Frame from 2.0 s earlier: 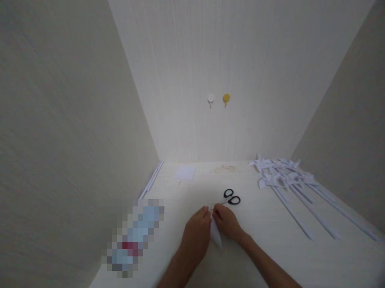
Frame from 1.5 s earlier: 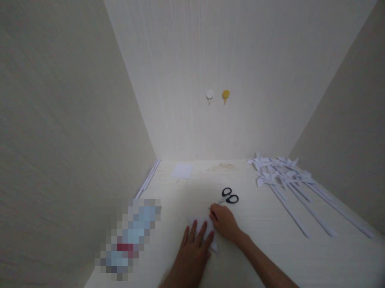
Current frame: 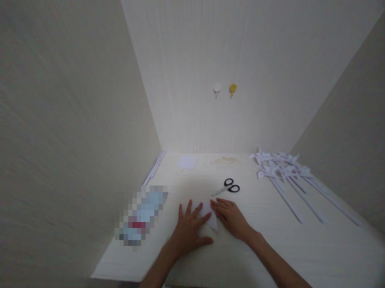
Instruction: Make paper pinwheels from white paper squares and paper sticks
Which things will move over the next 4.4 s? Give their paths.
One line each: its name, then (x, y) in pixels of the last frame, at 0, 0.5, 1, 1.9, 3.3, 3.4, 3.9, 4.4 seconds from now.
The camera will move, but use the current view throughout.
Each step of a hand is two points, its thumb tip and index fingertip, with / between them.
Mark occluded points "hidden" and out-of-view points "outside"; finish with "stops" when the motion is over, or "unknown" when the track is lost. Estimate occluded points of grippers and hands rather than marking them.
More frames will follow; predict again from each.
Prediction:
white paper square: (209, 215) (212, 219) (215, 214) (211, 201) (212, 202) stops
left hand: (211, 244)/(211, 214) (214, 247)/(218, 223) (222, 231)/(215, 210) (208, 218)/(206, 204) (211, 221)/(209, 205) (211, 220)/(209, 204) (211, 220)/(209, 205) (221, 221)/(221, 206)
right hand: (217, 213)/(209, 206) (219, 213)/(210, 206) (220, 214)/(213, 202) (216, 218)/(215, 204) (209, 223)/(214, 203) (216, 222)/(221, 203) (217, 230)/(222, 206) (225, 225)/(222, 207)

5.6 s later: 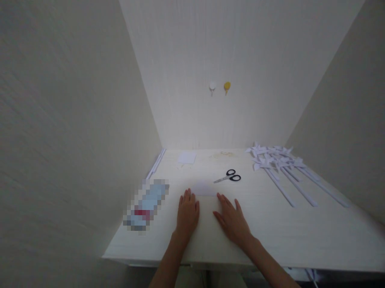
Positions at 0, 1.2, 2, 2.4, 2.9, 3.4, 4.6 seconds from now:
white paper square: (205, 190) (204, 182) (212, 179) (218, 175) (219, 173) (209, 180) (211, 181)
left hand: (196, 203)/(194, 195) (205, 185)/(201, 184) (216, 184)/(215, 192) (215, 183)/(213, 191) (203, 174)/(204, 184) (213, 187)/(209, 190) (206, 174)/(211, 191)
right hand: (215, 213)/(216, 197) (217, 193)/(220, 184) (214, 176)/(218, 189) (216, 176)/(223, 188) (221, 172)/(226, 186) (214, 175)/(219, 186) (218, 174)/(223, 188)

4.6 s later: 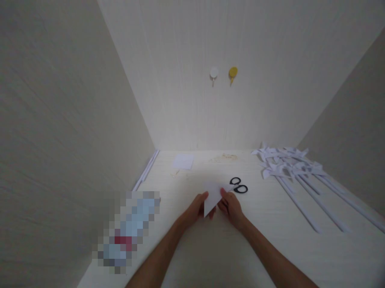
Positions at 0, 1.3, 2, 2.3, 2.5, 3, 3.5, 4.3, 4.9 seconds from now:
white paper square: (212, 198) (198, 184) (203, 185) (202, 181) (202, 183) (202, 182) (204, 183) stops
black-handled scissors: (233, 188) (228, 189) (230, 190) (241, 184) (235, 190) (230, 205) stops
left hand: (206, 189)/(212, 210) (202, 188)/(203, 195) (209, 191)/(208, 199) stops
right hand: (222, 188)/(228, 206) (238, 190)/(231, 184) (238, 196)/(238, 195) (240, 193)/(239, 194) (238, 199)/(236, 202) (231, 214)/(243, 218) stops

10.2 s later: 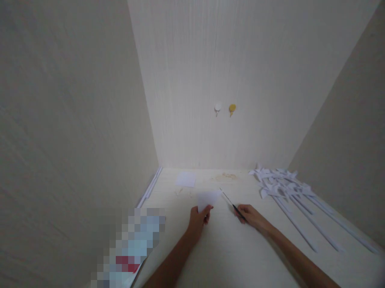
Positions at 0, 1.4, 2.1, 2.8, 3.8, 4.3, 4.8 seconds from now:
white paper square: (207, 199) (209, 202) (209, 202) (217, 206) (223, 210) stops
black-handled scissors: (233, 206) (223, 182) stops
left hand: (211, 205)/(212, 211) (214, 211)/(208, 219) (214, 210)/(209, 219) (209, 203)/(217, 213) (220, 213)/(219, 209) stops
right hand: (233, 207)/(238, 218) (225, 185)/(225, 185) (228, 188)/(223, 195) (228, 204)/(228, 206) (231, 205)/(228, 198) (230, 208)/(226, 197) (230, 214)/(224, 197)

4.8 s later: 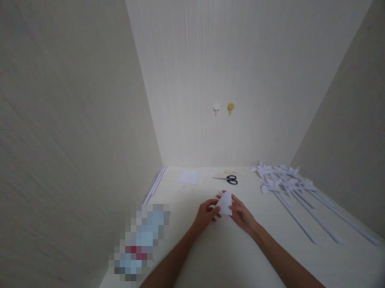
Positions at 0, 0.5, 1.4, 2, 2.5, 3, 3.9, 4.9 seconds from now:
white paper square: (224, 204) (221, 206) (221, 208) (221, 207) (223, 204) (221, 202) (214, 194) (212, 193)
left hand: (221, 207)/(221, 203) (210, 198)/(212, 208) (218, 206)/(214, 200) (217, 205)/(216, 201) (214, 203)/(212, 199) (208, 198)/(207, 196) (211, 198)/(212, 201) (209, 198)/(210, 199)
right hand: (229, 207)/(224, 192) (225, 208)/(223, 199) (229, 197)/(226, 199) (229, 197)/(225, 197) (232, 195)/(227, 196) (233, 198)/(234, 199) (226, 204)/(229, 201) (238, 176)/(236, 177)

